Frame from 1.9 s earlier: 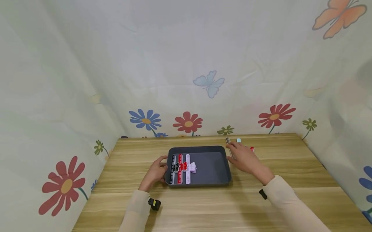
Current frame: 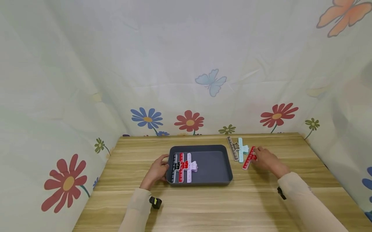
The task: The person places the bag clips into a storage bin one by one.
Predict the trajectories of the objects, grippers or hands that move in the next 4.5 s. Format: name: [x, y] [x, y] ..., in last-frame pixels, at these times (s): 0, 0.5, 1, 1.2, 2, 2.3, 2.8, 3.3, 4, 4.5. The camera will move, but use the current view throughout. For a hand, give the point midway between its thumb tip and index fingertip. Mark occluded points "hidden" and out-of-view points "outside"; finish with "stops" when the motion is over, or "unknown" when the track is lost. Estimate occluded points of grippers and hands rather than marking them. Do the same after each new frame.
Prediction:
red bag clip: [250, 158] [250, 158] [250, 157] [251, 157] [251, 154] [249, 150] [245, 146] [239, 146] [225, 151] [217, 158]
right hand: [248, 155] [248, 156] [248, 156] [248, 156] [249, 155] [246, 151] [242, 147] [238, 146] [223, 150] [216, 157]

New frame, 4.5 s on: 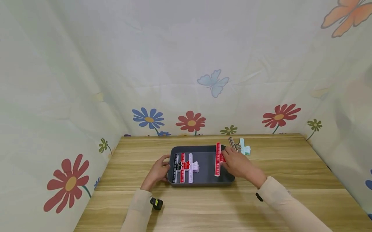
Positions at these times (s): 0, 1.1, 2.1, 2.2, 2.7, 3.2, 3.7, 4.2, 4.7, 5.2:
red bag clip: [219, 159] [207, 167] [200, 167] stops
right hand: [217, 158] [205, 165] [198, 164] [197, 164] [197, 164] [202, 162] [207, 158] [213, 153] [221, 148] [228, 145]

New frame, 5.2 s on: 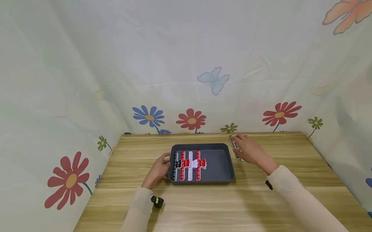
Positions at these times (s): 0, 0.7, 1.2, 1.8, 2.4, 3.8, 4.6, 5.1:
light blue bag clip: [245, 146] [245, 146] [245, 146] [244, 147] [244, 147] [241, 148] [235, 149] [230, 153]
right hand: [228, 143] [232, 142] [238, 143] [240, 146] [242, 147] [239, 147] [233, 148] [228, 151]

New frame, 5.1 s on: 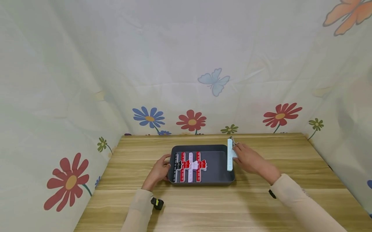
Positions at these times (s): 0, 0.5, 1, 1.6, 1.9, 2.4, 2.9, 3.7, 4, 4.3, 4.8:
light blue bag clip: [230, 154] [224, 159] [218, 161] [213, 164] [210, 165] [208, 166] stops
right hand: [229, 152] [222, 156] [216, 159] [212, 161] [209, 162] [206, 164] [205, 165] [212, 151] [220, 146] [225, 142] [232, 141]

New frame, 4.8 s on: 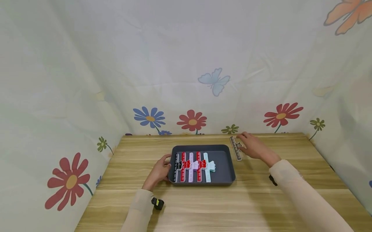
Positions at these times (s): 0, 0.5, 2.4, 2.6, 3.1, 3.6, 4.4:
translucent brown bag clip: [236, 148] [236, 148] hidden [232, 145] [231, 147] [226, 153] [220, 162]

